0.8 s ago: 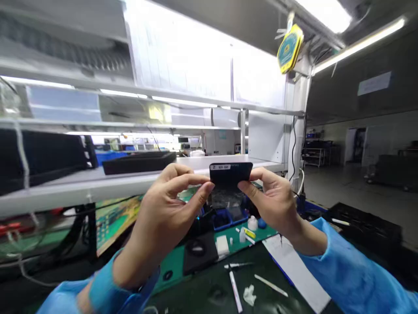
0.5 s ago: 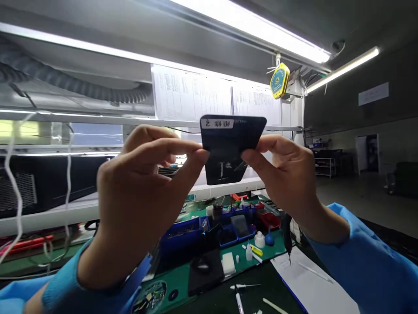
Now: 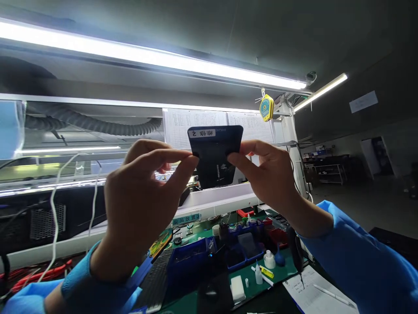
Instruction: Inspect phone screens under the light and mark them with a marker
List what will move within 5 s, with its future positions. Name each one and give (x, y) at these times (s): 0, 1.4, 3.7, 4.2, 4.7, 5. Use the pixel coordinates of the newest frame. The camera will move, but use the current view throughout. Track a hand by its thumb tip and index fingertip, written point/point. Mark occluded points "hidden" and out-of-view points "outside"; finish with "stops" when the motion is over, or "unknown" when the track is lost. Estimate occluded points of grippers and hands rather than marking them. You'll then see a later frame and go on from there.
phone screen panel with copper and white backing: (216, 155) (214, 139) (217, 149) (227, 245) (238, 281) (239, 287)
left hand: (189, 155)/(193, 164) (188, 137)/(184, 150) unknown
right hand: (225, 153)/(225, 154) (235, 142)/(241, 140) (242, 152)/(249, 145) (236, 258)/(231, 251) (253, 299)/(247, 306) (254, 307)/outside

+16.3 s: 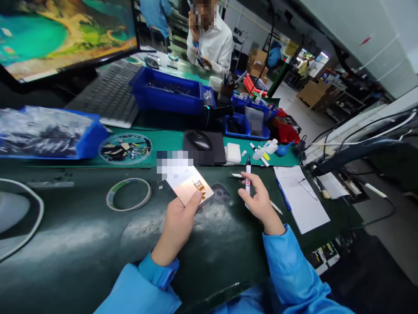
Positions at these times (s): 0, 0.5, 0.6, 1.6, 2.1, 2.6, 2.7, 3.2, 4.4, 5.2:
phone screen panel with copper and white backing: (187, 183) (188, 183) (189, 184) (202, 189) (213, 193) (190, 186) (191, 190) (190, 201) (190, 208) (190, 208)
white marker with black tip: (248, 179) (239, 187) stops
left hand: (202, 190)/(205, 189) (202, 189)/(207, 192) (203, 189)/(207, 191) (214, 196)/(221, 196) (219, 197)/(229, 207) (212, 198)/(217, 201) (217, 201)/(219, 201) (215, 208)/(211, 205) (225, 206)/(222, 210) (224, 206)/(223, 208)
right hand: (239, 187)/(239, 174) (235, 188)/(229, 189) (234, 189)/(229, 190) (228, 201)/(222, 195) (231, 202)/(217, 202) (222, 203)/(218, 207) (222, 203)/(219, 210) (227, 204)/(227, 210) stops

